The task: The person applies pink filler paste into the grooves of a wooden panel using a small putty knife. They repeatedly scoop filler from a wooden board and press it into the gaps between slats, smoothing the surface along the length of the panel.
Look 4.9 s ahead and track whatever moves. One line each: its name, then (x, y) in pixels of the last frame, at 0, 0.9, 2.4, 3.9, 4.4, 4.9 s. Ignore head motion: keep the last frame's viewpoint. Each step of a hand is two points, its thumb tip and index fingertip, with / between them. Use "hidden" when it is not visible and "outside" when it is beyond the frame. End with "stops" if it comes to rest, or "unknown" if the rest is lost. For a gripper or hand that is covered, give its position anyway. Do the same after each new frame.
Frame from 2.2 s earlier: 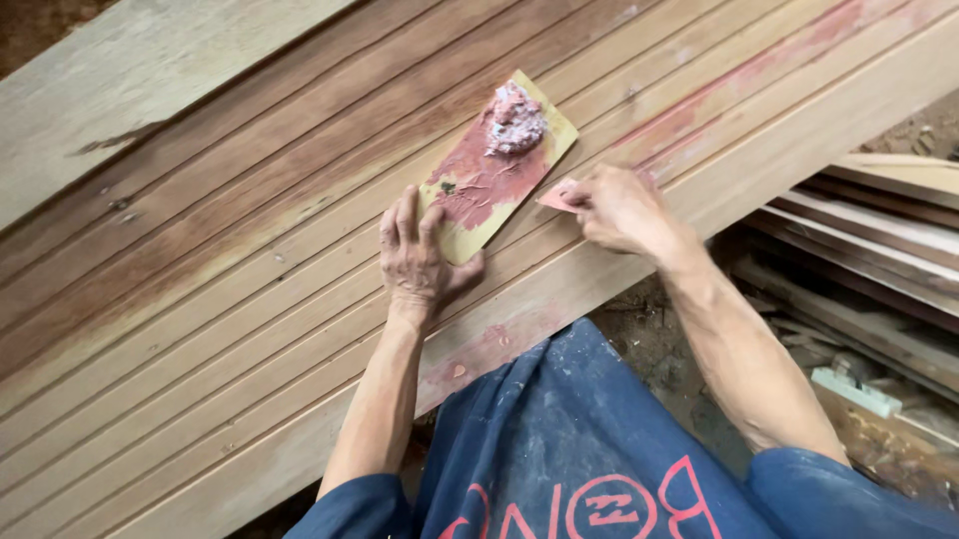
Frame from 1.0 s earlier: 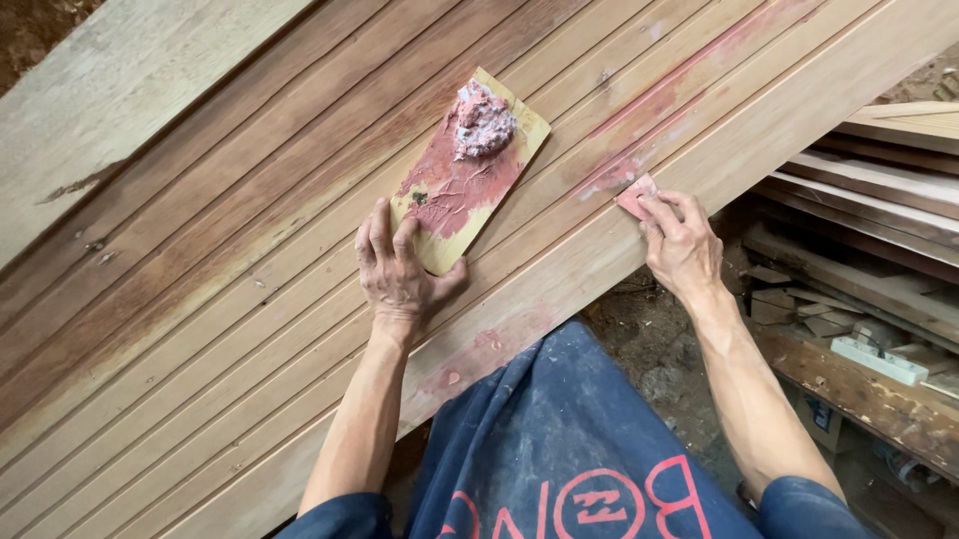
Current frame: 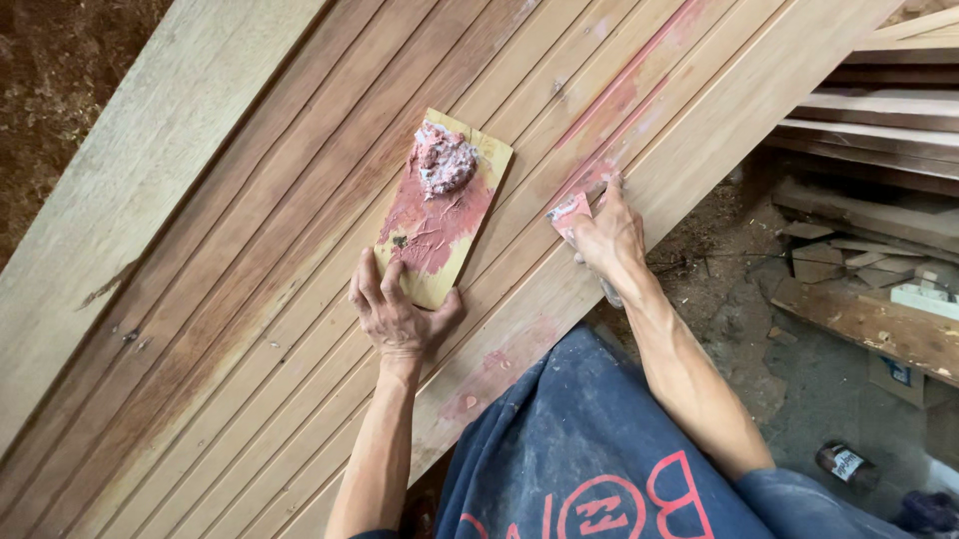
small putty knife: (586, 244) (598, 231) (660, 187) (680, 185) (660, 230) (583, 222)
right hand: (582, 220)/(624, 168) (599, 187)/(637, 159) (658, 195)/(647, 177) (682, 194)/(680, 186) (652, 233)/(632, 190) (592, 180)/(638, 150)

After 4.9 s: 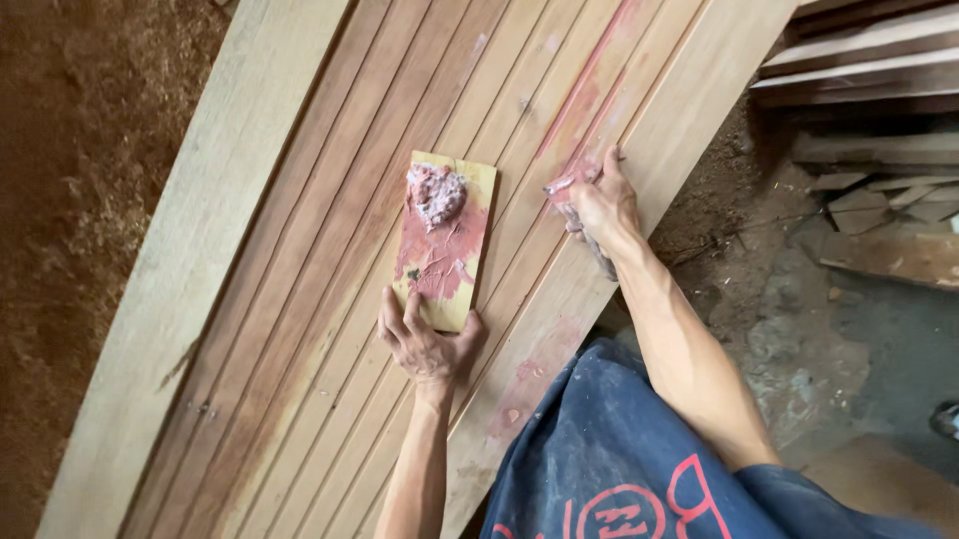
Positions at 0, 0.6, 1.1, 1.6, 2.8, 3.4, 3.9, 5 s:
small wooden board with pink filler: (444, 241) (435, 252) (451, 241) (457, 225) (456, 224) (446, 224) stops
small putty knife: (578, 223) (569, 291) (639, 199) (618, 183) (517, 211) (625, 178) (650, 198) (575, 251)
right hand: (578, 180)/(621, 145) (549, 270)/(531, 261) (640, 195)/(623, 191) (606, 171)/(604, 177) (518, 220)/(499, 206) (620, 193)/(587, 176) (648, 207)/(631, 193) (564, 229)/(604, 180)

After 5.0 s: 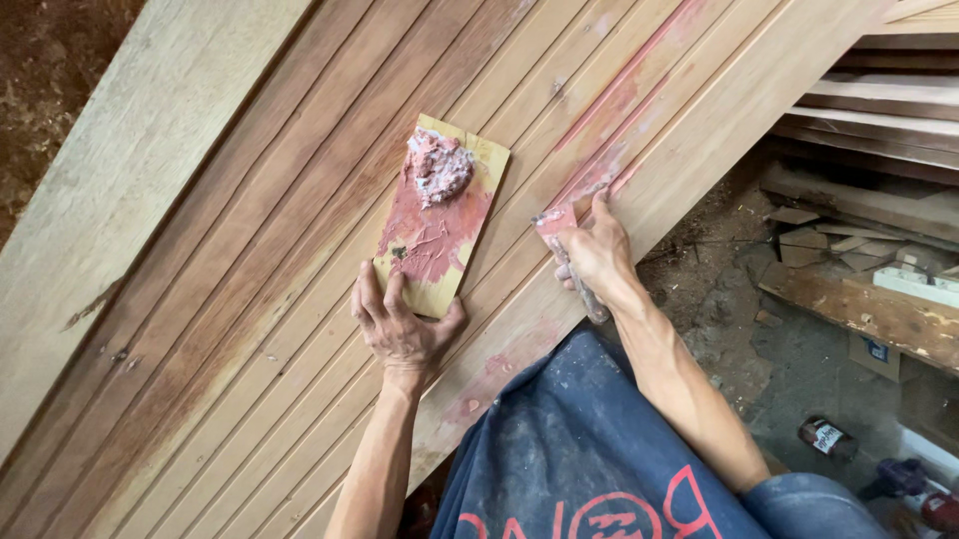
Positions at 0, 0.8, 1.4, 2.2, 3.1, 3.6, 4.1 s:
small wooden board with pink filler: (439, 216) (436, 222) (441, 219) (444, 214) (450, 240) stops
small putty knife: (569, 259) (556, 263) (675, 213) (694, 184) (608, 172) (609, 169) (608, 158)
left hand: (452, 297)/(399, 270) (452, 302)/(400, 274) (452, 300)/(402, 274) (451, 298)/(398, 273) (490, 284)/(437, 291) (491, 283)/(439, 288) (491, 280)/(436, 281)
right hand: (564, 235)/(608, 189) (555, 238)/(605, 192) (649, 208)/(644, 183) (685, 205)/(684, 157) (620, 207)/(627, 196) (625, 213)/(630, 189) (620, 207)/(623, 180)

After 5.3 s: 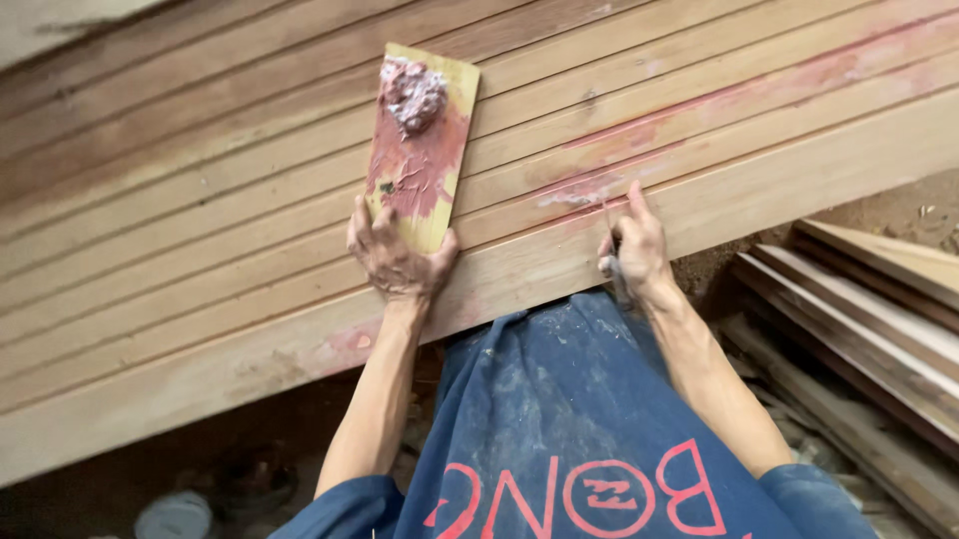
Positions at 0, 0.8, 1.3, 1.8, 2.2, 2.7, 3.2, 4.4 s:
small wooden board with pink filler: (421, 150) (420, 143) (430, 146) (426, 149) (440, 146) (448, 152) (445, 145) (428, 149)
small putty knife: (614, 252) (514, 262) (667, 248) (575, 266) (651, 242) (644, 253) (677, 256) (611, 222)
right hand: (621, 223)/(638, 184) (535, 225)/(553, 212) (664, 227)/(665, 209) (568, 253)/(564, 245) (637, 254)/(632, 232) (637, 266)/(632, 246) (667, 257)/(663, 265) (607, 218)/(612, 198)

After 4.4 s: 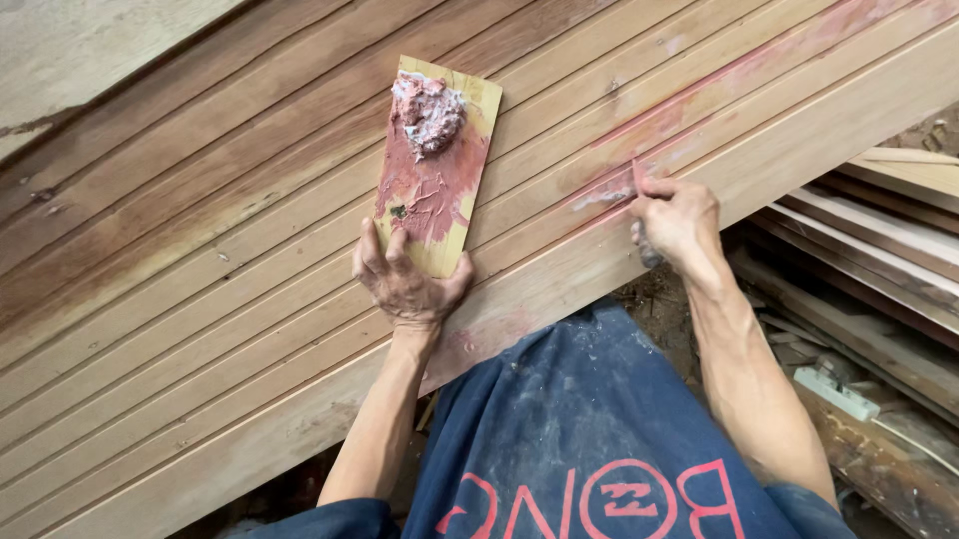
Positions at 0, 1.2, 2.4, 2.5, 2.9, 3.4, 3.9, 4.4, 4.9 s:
small wooden board with pink filler: (436, 166) (464, 191) (451, 185) (456, 185) (448, 178) (463, 190) stops
small putty knife: (643, 210) (701, 192) (517, 185) (528, 195) (679, 226) (704, 192) (661, 182) stops
left hand: (456, 251)/(403, 228) (483, 274)/(429, 253) (453, 268)/(401, 240) (452, 266)/(401, 233) (451, 258)/(400, 231) (461, 267)/(412, 243) stops
right hand: (639, 207)/(640, 182) (705, 207)/(697, 181) (513, 196)/(516, 193) (522, 204)/(525, 200) (667, 232)/(668, 207) (700, 205)/(690, 174) (662, 213)/(678, 201) (658, 208)/(660, 199) (647, 209)/(644, 193)

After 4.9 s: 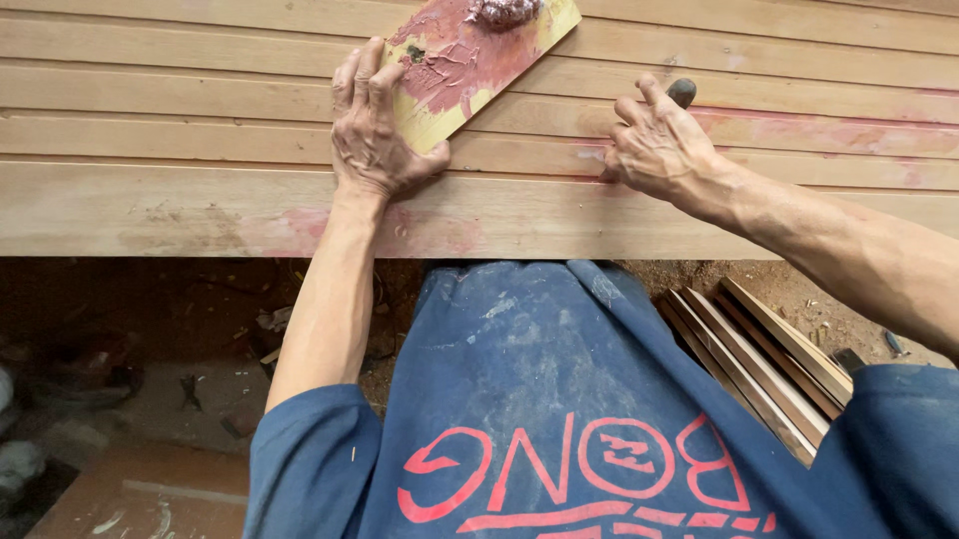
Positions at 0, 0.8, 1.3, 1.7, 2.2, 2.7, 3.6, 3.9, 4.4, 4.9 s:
small wooden board with pink filler: (478, 49) (471, 49) (468, 45) (470, 30) (482, 41) (482, 41) (486, 49) stops
small putty knife: (644, 135) (703, 171) (704, 159) (585, 202) (545, 195) (500, 235) (594, 237) (593, 226) (599, 280) (570, 252)
left hand: (433, 133)/(398, 66) (433, 133)/(400, 62) (425, 131)/(392, 59) (423, 120)/(394, 36) (427, 123)/(413, 40) (427, 122)/(413, 38) (431, 131)/(419, 53) (433, 128)/(421, 51) (426, 134)/(414, 56) (433, 143)/(411, 75)
right hand: (625, 161)/(626, 148) (663, 168)/(678, 168) (669, 148)/(685, 150) (611, 163)/(603, 151) (602, 163)/(572, 154) (515, 183)/(487, 178) (593, 225)/(606, 207) (579, 223)/(591, 209) (587, 279)/(609, 263) (554, 256)/(566, 244)

